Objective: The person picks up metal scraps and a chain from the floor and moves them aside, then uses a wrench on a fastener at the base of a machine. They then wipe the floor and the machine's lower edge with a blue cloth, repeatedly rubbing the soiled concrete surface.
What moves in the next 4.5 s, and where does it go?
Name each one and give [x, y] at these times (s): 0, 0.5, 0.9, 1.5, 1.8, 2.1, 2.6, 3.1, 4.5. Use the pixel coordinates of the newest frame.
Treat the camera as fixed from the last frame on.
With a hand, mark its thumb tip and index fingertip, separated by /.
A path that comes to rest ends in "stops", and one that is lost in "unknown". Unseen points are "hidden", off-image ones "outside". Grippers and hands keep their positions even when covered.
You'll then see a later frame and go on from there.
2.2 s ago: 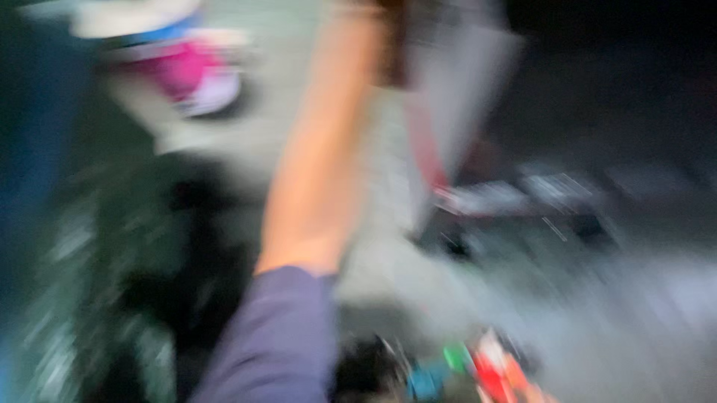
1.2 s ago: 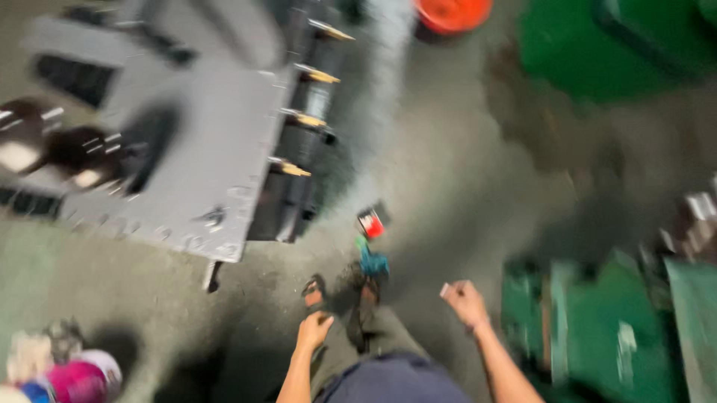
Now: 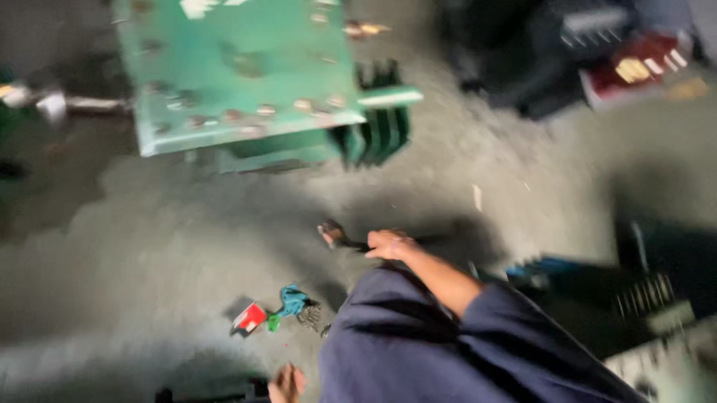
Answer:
left hand: [286, 340]/[285, 336] [253, 316]/[253, 316] [257, 362]/[262, 364] outside [187, 360]/[197, 355] [225, 309]/[232, 308] [337, 332]/[335, 334] outside outside
right hand: [355, 258]/[366, 248] [293, 231]/[297, 222] [211, 257]/[210, 243] [86, 298]/[89, 285] [48, 321]/[45, 312] [43, 386]/[34, 384] [206, 351]/[201, 347] outside outside

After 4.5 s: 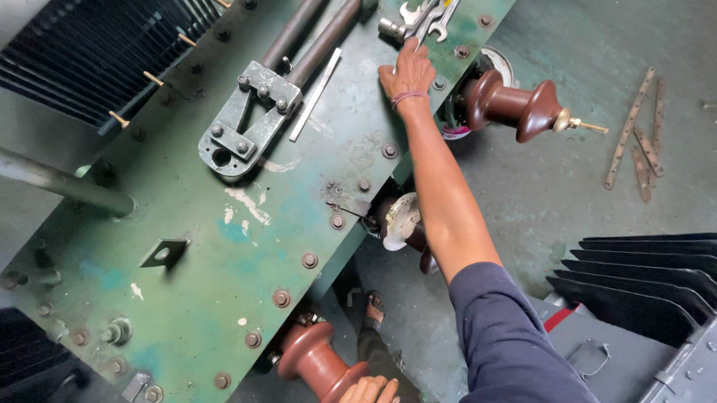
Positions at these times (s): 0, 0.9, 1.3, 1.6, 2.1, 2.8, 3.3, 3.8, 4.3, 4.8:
silver open-ended wrench: [421, 31] [505, 358] outside outside outside outside outside outside outside outside
left hand: [395, 390]/[392, 378] outside outside [354, 398]/[358, 392] outside outside outside outside outside outside
right hand: [382, 57]/[411, 34] [472, 373]/[455, 379] outside outside outside outside outside outside outside outside

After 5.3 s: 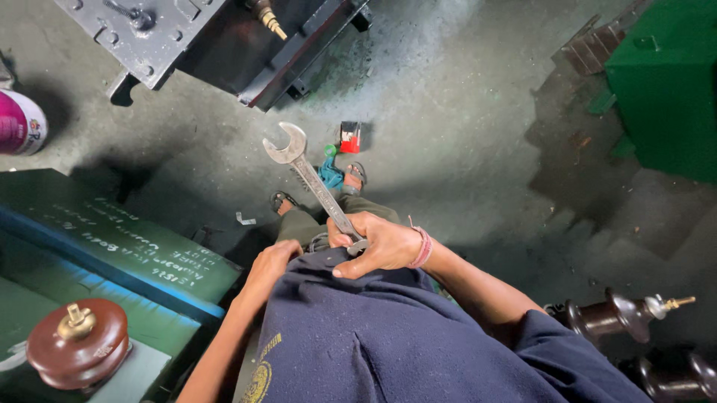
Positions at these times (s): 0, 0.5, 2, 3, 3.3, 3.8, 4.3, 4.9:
silver open-ended wrench: [319, 190] [328, 183] [393, 172] [290, 156] [310, 123] [270, 135] [266, 114] [263, 126]
left hand: [300, 263]/[295, 256] [310, 251]/[302, 244] [296, 231]/[294, 235] [271, 121]/[272, 121] [250, 121]/[256, 117] [234, 126]/[242, 102] [227, 121]/[237, 90] [223, 121]/[231, 90]
right hand: [338, 277]/[352, 246] [336, 265]/[352, 239] [396, 201]/[418, 188] [298, 171]/[303, 166] [316, 150]/[319, 153] [278, 150]/[287, 154] [271, 121]/[281, 122] [263, 127]/[273, 127]

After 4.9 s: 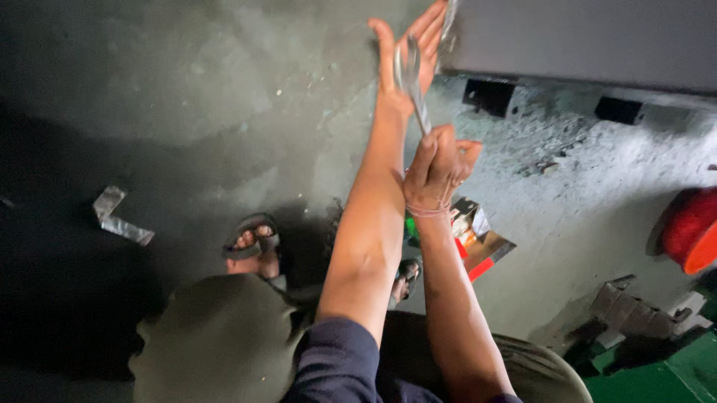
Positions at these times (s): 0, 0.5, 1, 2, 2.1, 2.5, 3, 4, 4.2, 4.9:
silver open-ended wrench: [421, 110] [435, 89] [437, 102] [447, 88] [436, 79] [445, 72] [446, 89] [432, 104] [411, 137] [457, 130]
right hand: [432, 121]/[430, 133] [443, 112]/[446, 135] [446, 113]/[446, 128] [446, 113]/[447, 127] [440, 108]/[441, 129] [450, 112]/[443, 128] [449, 115]/[450, 130] [441, 118]/[440, 143] [432, 149]/[431, 154] [465, 154]/[453, 183]

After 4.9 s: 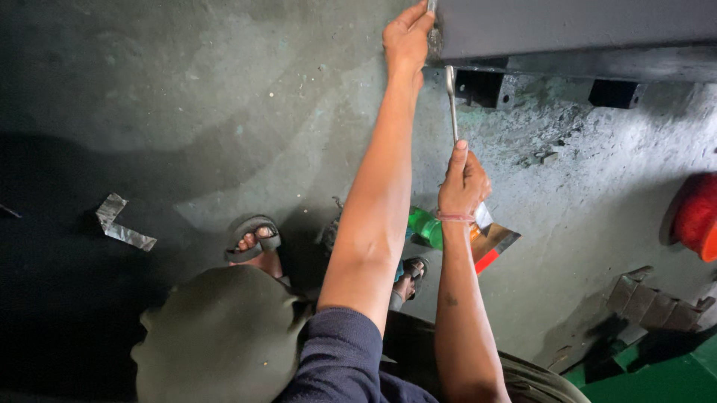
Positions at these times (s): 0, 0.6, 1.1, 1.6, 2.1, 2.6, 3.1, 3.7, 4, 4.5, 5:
silver open-ended wrench: [454, 119] [465, 118] [428, 101] [433, 81] [421, 89] [450, 88] [470, 112] [428, 99] [433, 92] [435, 84] [434, 91]
left hand: outside outside outside outside outside outside [448, 7]/outside outside outside outside outside
right hand: [464, 141]/[454, 172] [472, 143]/[457, 175] [431, 137]/[432, 152] [435, 117]/[435, 140] [434, 108]/[435, 129] [456, 115]/[440, 150] [471, 142]/[453, 171] [437, 117]/[430, 141] [436, 120]/[433, 153] [437, 114]/[431, 138] [439, 109]/[431, 136]

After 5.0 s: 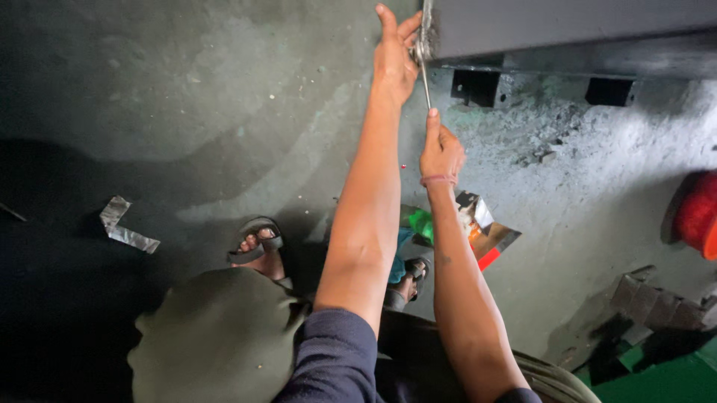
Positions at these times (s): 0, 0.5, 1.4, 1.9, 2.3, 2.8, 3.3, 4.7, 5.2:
silver open-ended wrench: [427, 90] [434, 73] [425, 98] [434, 95] [448, 124] [435, 100] [426, 110] [411, 112] [398, 104]
small grey scraps: [412, 52] [415, 47] hidden hidden hidden [412, 66] [415, 66] [395, 68] [395, 69]
left hand: outside outside outside outside [446, 25]/outside [419, 5]/[443, 7] [426, 5]/[445, 13] [403, 24]/[428, 43] [405, 24]/[424, 36]
right hand: [432, 107]/[426, 134] [439, 88]/[427, 133] [432, 114]/[428, 138] [440, 112]/[438, 143] [451, 147]/[432, 177] [440, 130]/[437, 159] [427, 129]/[413, 157] [417, 114]/[393, 118] [409, 109]/[385, 122]

